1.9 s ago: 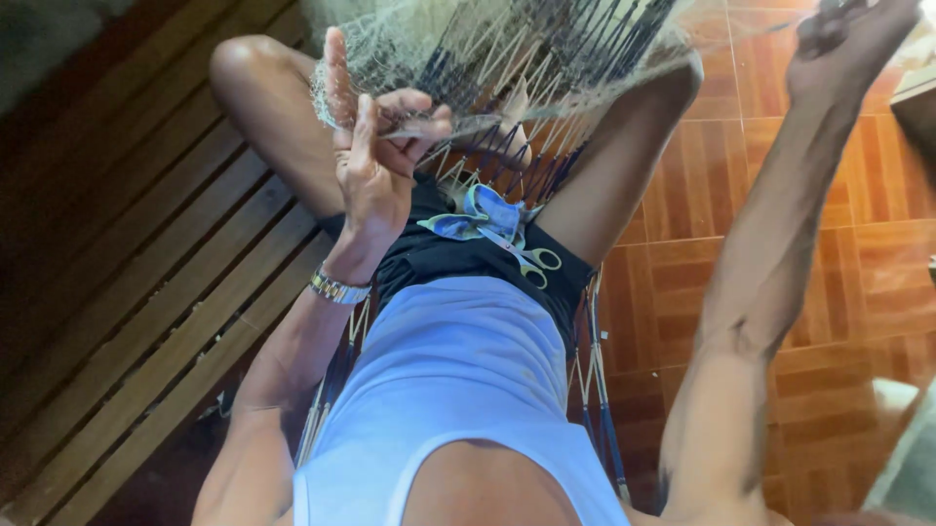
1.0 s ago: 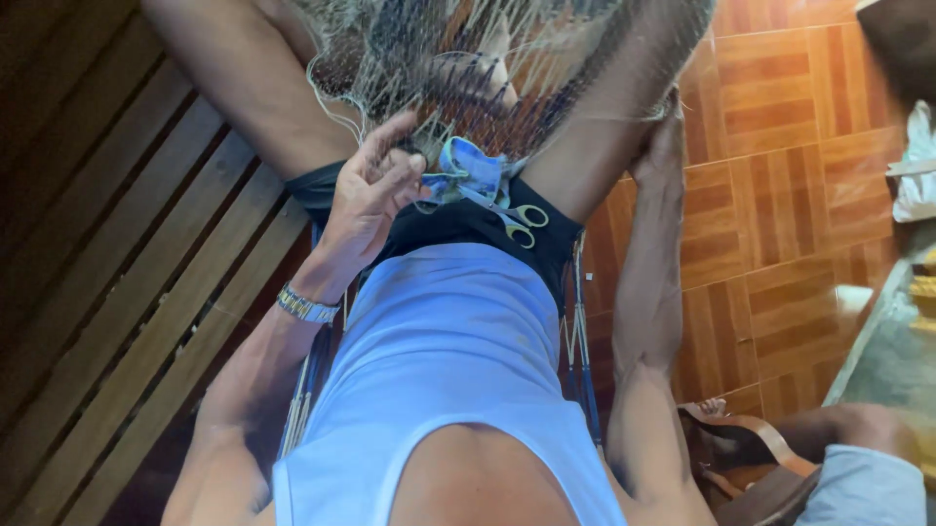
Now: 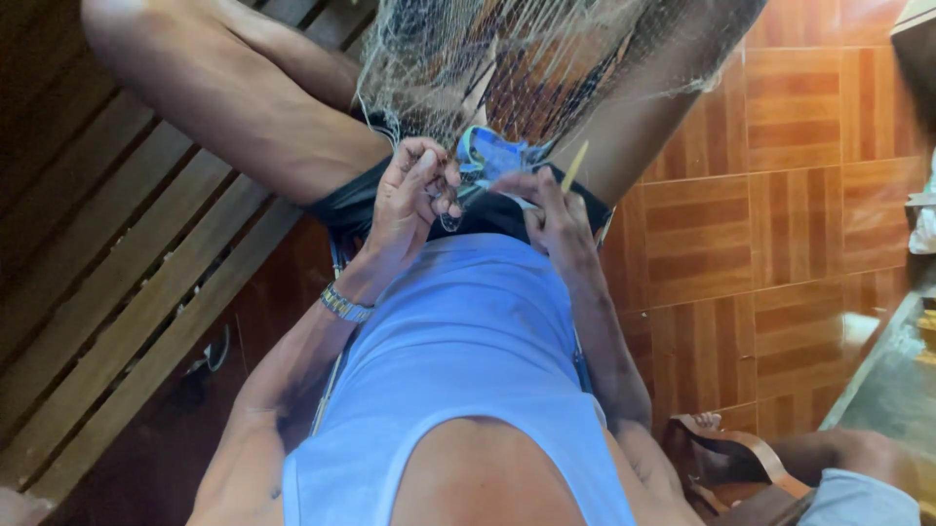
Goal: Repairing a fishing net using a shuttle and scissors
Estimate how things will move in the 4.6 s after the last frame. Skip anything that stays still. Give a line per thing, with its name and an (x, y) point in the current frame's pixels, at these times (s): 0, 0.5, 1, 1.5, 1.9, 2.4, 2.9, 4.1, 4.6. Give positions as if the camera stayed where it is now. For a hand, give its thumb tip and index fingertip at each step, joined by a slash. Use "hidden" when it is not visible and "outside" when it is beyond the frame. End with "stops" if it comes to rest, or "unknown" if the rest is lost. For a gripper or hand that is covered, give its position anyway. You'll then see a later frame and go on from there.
pale mesh fishing net: (505, 70) (512, 126) (502, 144) (488, 150) (486, 149) (479, 154) (455, 138) (450, 147) (457, 141)
yellow netting shuttle: (567, 178) (615, 211) (604, 231) (597, 227) (599, 224) (593, 222) (575, 248) (496, 222) (470, 257)
left hand: (430, 156)/(440, 151) (407, 159)/(417, 161) (404, 189)/(407, 189) (384, 183)/(387, 186) (376, 174)/(379, 173) (370, 185)/(376, 186) (352, 179)/(356, 177) (342, 188)/(345, 187) (347, 175)/(348, 171)
right hand: (548, 168)/(502, 179) (569, 206)/(550, 195) (557, 222)/(536, 214) (549, 219)/(530, 212) (548, 213)/(531, 206) (541, 213)/(524, 209) (516, 240)/(511, 223) (432, 222)/(437, 218) (474, 269)/(475, 253)

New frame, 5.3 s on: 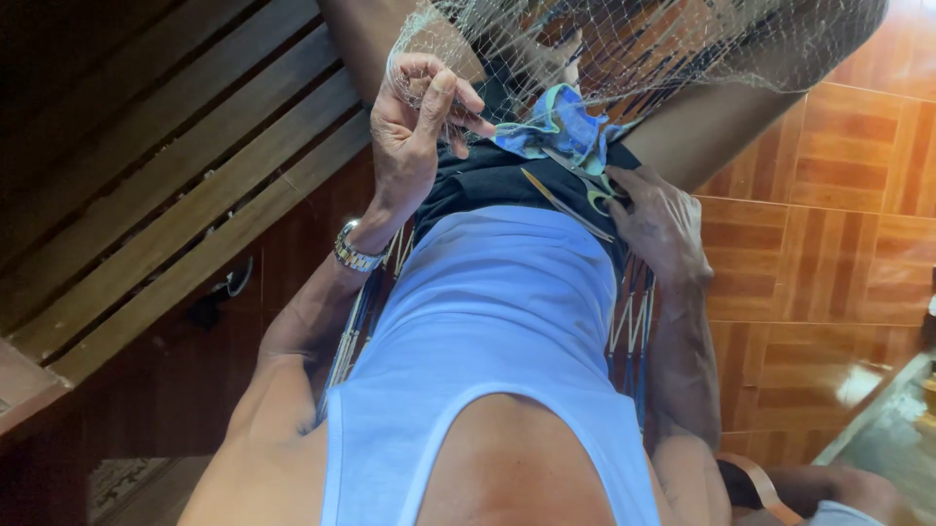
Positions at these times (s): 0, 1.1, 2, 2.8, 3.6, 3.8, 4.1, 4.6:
pale mesh fishing net: (585, 56) (583, 68) (577, 68) (569, 70) (574, 68) (581, 67) stops
green-handled scissors: (591, 184) (546, 209) (523, 193) (497, 198) (504, 192) (512, 188) (522, 192) (518, 192)
left hand: (447, 84)/(448, 84) (450, 98)/(450, 101) (448, 100)/(452, 100) (443, 101)/(450, 103) (445, 101)/(450, 101) (446, 101)/(451, 103) (453, 105)/(460, 104) (454, 103)/(460, 106)
right hand: (611, 203)/(609, 169) (581, 234)/(604, 192) (559, 222)/(578, 184) (557, 231)/(574, 187) (553, 220)/(563, 180) stops

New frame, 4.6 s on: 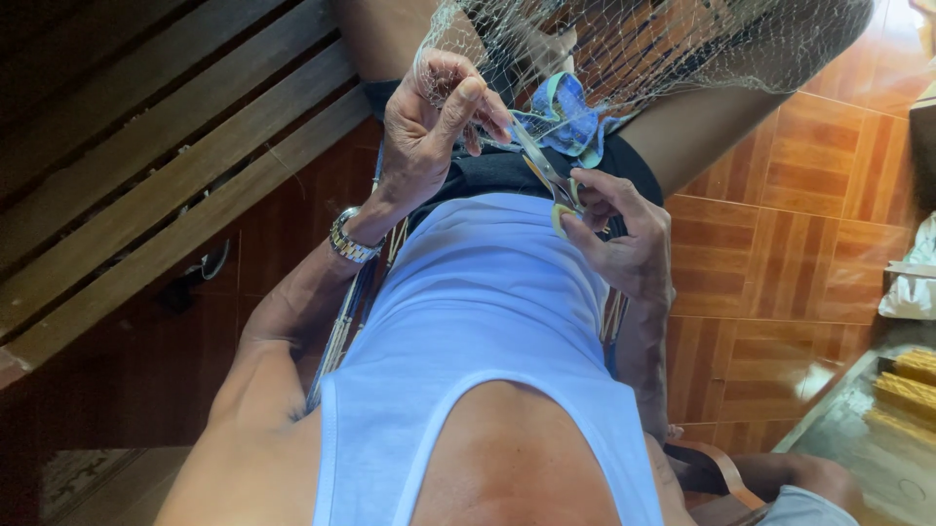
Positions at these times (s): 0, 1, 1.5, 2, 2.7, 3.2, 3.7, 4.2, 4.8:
pale mesh fishing net: (607, 56) (613, 53) (624, 55) (631, 54) (622, 54) (622, 58) (620, 55) (611, 49) (616, 37)
green-handled scissors: (556, 180) (580, 175) (567, 169) (575, 166) (569, 164) (574, 169) (570, 166) (613, 188) (624, 198)
left hand: (473, 87)/(476, 91) (472, 88)/(477, 89) (486, 105)/(487, 107) (484, 101)/(487, 106) (487, 107)/(490, 109) (487, 107)/(491, 108) (490, 111)/(493, 112) (461, 64)/(466, 67) (434, 56)/(436, 60)
right hand: (560, 213)/(576, 176) (580, 204)/(608, 171) (567, 192)/(601, 162) (571, 190)/(609, 162) (568, 189)/(603, 163) (573, 197)/(611, 170) (568, 189)/(604, 165) (608, 208)/(636, 183) (631, 220)/(640, 188)

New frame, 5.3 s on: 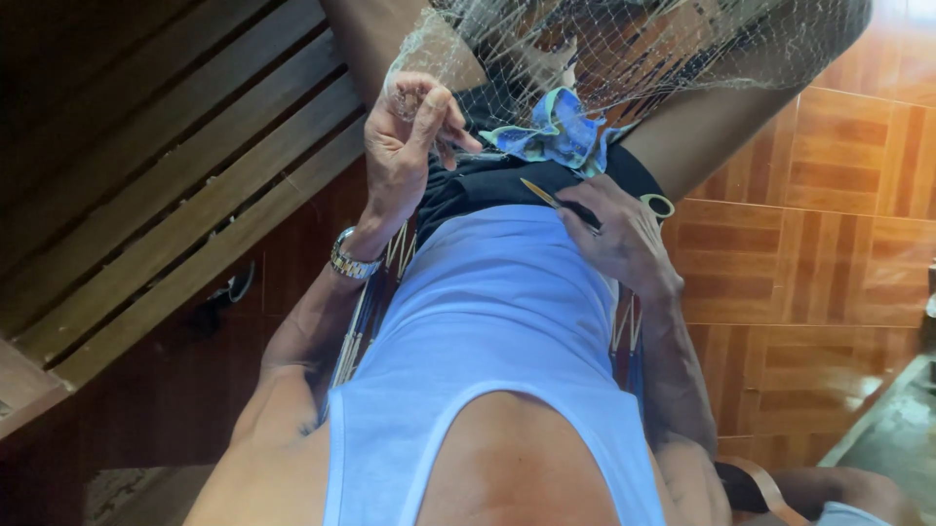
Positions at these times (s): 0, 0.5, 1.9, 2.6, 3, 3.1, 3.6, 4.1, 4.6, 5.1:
pale mesh fishing net: (585, 58) (571, 60) (603, 86) (596, 82) (596, 80) (596, 80) (607, 82) (601, 86) stops
yellow netting shuttle: (560, 206) (594, 175) stops
left hand: (438, 100)/(442, 101) (439, 99)/(442, 101) (458, 107)/(460, 112) (450, 106)/(451, 107) (444, 107)/(450, 107) (442, 106)/(448, 105) (477, 125)/(481, 111) (470, 124)/(469, 129) stops
right hand: (563, 211)/(558, 196) (569, 197)/(576, 172) (558, 168)/(548, 164) (566, 168)/(552, 165) (567, 168)/(554, 165) (568, 168)/(556, 165) (569, 166)/(558, 164) (563, 168)/(554, 166) stops

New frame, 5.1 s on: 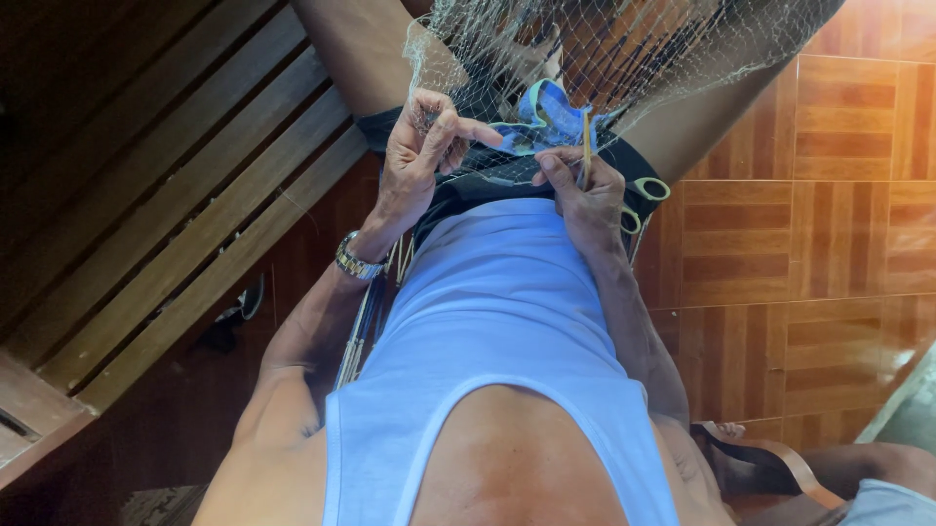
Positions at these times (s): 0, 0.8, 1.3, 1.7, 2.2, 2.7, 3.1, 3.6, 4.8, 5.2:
pale mesh fishing net: (578, 70) (574, 72) (568, 57) (571, 49) (563, 45) (559, 42) (563, 44) (564, 50) (565, 65) (561, 64)
yellow netting shuttle: (586, 156) (586, 158) (593, 181) (583, 180) (551, 142) (539, 146) (537, 147) (528, 153) (522, 158) (520, 159)
left hand: (448, 118)/(448, 129) (447, 115)/(448, 121) (435, 116)/(438, 120) stops
right hand: (547, 158)/(539, 157) (546, 161)/(542, 157) (573, 183)/(558, 179) (586, 172)/(560, 164) (573, 147)/(557, 132) (559, 152)/(546, 137) (552, 152)/(538, 136) (547, 161)/(534, 144) (539, 169)/(527, 154) (534, 170)/(523, 153)

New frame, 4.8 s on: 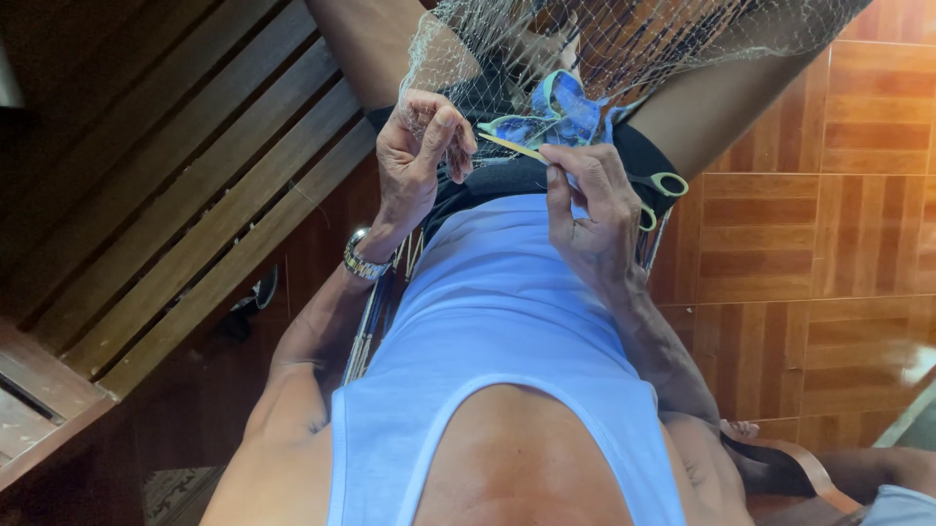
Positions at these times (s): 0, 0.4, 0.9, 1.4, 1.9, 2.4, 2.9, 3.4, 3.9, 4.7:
pale mesh fishing net: (585, 58) (581, 58) (578, 55) (582, 51) (580, 52) (577, 54) (575, 45) (582, 49) (582, 45) (613, 37)
yellow netting shuttle: (538, 156) (536, 157) (538, 156) (534, 152) (530, 152) (577, 138) (580, 110) (563, 116) (555, 137) (524, 153)
left hand: (447, 116)/(454, 121) (444, 117)/(452, 124) (442, 114)/(446, 121) (443, 115)/(448, 120) (439, 114)/(446, 119) (439, 115)/(445, 116) (431, 101)/(437, 107) (408, 80)/(414, 87) (411, 77)/(417, 82) (488, 131)/(494, 134)
right hand: (555, 167)/(544, 152) (550, 168)/(539, 150) (556, 171)/(547, 154) (546, 168)/(541, 145) (543, 167)/(537, 144) (606, 143)/(595, 129) (601, 123)/(601, 83) (561, 147)/(539, 114) (553, 157)/(532, 153) (530, 173)/(508, 184)

